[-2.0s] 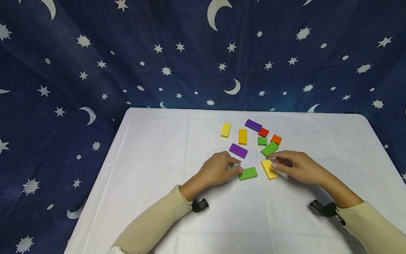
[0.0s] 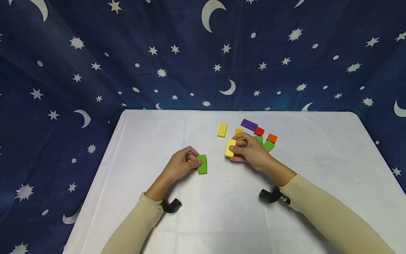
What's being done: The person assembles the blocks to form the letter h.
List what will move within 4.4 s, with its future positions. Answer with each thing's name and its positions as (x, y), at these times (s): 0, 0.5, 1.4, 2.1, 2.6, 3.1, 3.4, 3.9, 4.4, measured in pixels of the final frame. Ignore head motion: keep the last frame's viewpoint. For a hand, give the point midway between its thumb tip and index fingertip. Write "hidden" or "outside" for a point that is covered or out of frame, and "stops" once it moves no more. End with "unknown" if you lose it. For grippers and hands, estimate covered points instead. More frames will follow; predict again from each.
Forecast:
light yellow rectangular block: (230, 147) (210, 146) (206, 147) (205, 149) stops
right hand: (232, 144) (212, 143) (207, 144) (208, 149) stops

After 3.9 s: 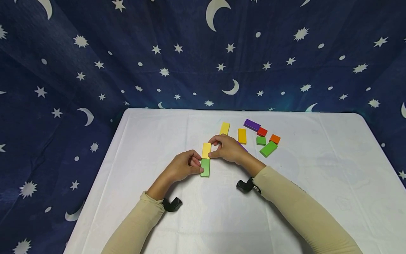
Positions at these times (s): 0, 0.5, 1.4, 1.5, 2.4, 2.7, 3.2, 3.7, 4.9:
light yellow rectangular block: (225, 128) (225, 128) (224, 129) (224, 129) (225, 129) (224, 130) (222, 131) (218, 129) (209, 135)
left hand: (203, 167) (204, 164) (207, 157) stops
right hand: (210, 150) (209, 148) (228, 125) (228, 125) (228, 128) (227, 128) (224, 128) (220, 126) (212, 133)

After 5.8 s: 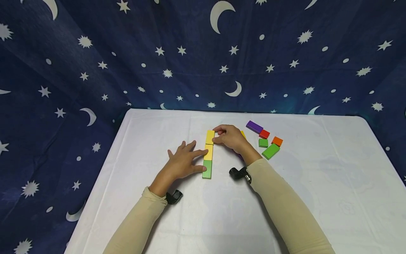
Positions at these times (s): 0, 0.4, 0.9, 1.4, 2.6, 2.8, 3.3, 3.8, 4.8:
right hand: (214, 136) (214, 136) (214, 136) (213, 136) (227, 134) (233, 141) (239, 150) stops

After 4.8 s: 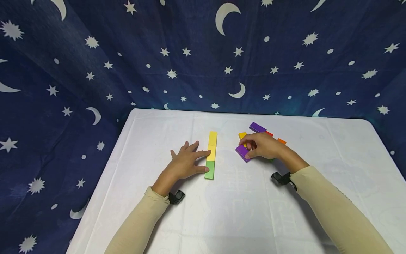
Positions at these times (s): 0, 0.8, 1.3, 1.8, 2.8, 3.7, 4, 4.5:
purple rectangular block: (243, 153) (239, 150) (229, 135) (223, 126) (217, 124) stops
right hand: (244, 153) (239, 146) (230, 130) (226, 122) (221, 119) (220, 122) stops

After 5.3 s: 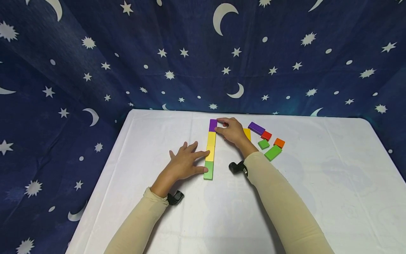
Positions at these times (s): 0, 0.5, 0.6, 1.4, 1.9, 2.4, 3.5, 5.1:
orange-yellow rectangular block: (247, 134) (247, 134) (247, 134) (247, 134) (247, 134) (246, 136) (246, 138) (245, 167)
right hand: (218, 124) (218, 124) (218, 124) (230, 118) (244, 129) (247, 135) (248, 137) (247, 163)

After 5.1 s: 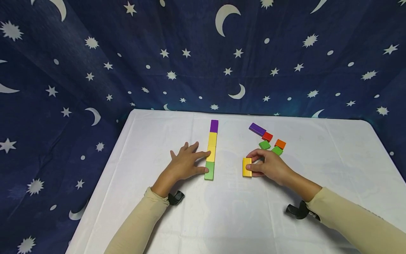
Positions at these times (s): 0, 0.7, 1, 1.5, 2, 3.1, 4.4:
right hand: (248, 164) (249, 171) (248, 172) (250, 175) stops

